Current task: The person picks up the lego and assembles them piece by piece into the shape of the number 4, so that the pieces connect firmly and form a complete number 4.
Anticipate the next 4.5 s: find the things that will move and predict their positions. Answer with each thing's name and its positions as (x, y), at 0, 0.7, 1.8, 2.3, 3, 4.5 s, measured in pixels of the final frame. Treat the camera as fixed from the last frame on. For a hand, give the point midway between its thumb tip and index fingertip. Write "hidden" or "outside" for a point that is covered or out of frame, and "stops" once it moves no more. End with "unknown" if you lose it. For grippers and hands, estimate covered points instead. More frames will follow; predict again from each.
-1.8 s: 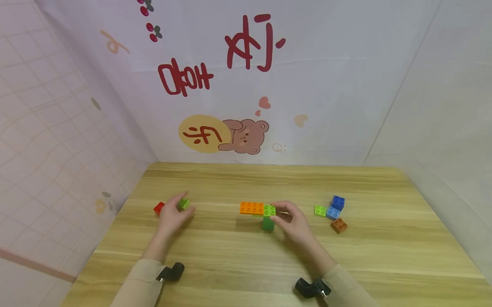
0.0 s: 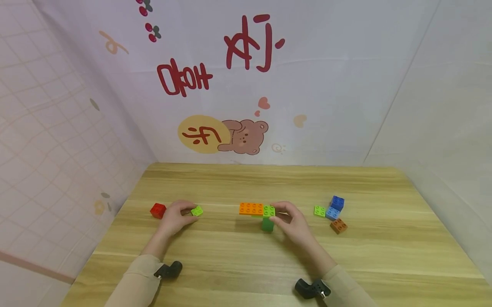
lime green square lego plate: (197, 211) (212, 214) (245, 216) stops
left hand: (196, 213) (211, 216) (243, 213) (245, 211) stops

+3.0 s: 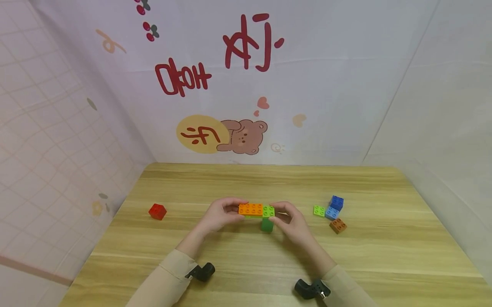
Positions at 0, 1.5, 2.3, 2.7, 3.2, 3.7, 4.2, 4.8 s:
light blue lego brick: (331, 213) (331, 213) (331, 213) (331, 213) (338, 210) (343, 207) stops
brown lego brick: (337, 226) (337, 226) (337, 226) (344, 224) (355, 220) stops
right hand: (271, 213) (271, 213) (294, 214) (310, 215) (322, 213) (324, 212) (321, 212) (316, 216)

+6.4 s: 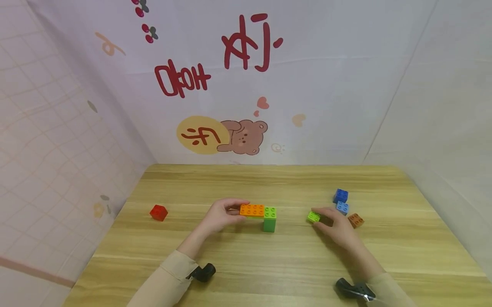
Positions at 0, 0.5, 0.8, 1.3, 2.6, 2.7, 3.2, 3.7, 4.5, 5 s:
lime green square lego plate: (313, 217) (294, 211) (284, 208) (272, 210) stops
right hand: (315, 218) (297, 212) (286, 210) (273, 210) stops

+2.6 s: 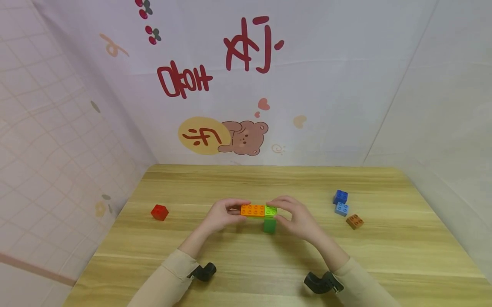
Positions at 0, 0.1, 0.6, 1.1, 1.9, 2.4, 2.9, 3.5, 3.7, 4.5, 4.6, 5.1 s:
right hand: (271, 212) (271, 212) (271, 213) (271, 213) (270, 213) (271, 214) (271, 214) (273, 213) (281, 214) (336, 199) (339, 197) (344, 193)

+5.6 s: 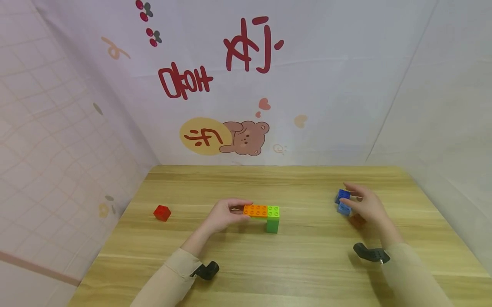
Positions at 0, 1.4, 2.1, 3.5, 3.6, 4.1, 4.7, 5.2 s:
dark blue lego brick: (343, 196) (334, 190) (310, 193) (276, 204) stops
right hand: (345, 192) (335, 187) (311, 192) (274, 206) stops

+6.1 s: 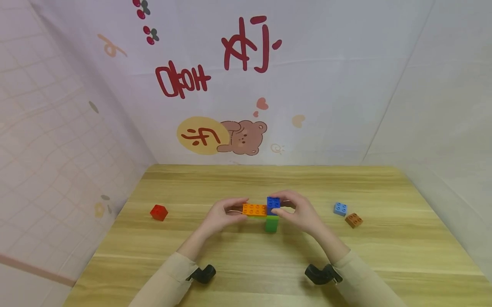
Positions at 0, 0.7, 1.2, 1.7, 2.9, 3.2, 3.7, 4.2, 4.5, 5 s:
red lego brick: (158, 212) (158, 212) (158, 212) (158, 212) (159, 212) (159, 212) (169, 212) (199, 205) (220, 200) (242, 199)
left hand: (248, 210) (223, 212) (197, 204) (159, 196) (157, 210) (159, 210) (168, 211) (198, 204) (219, 197) (242, 196)

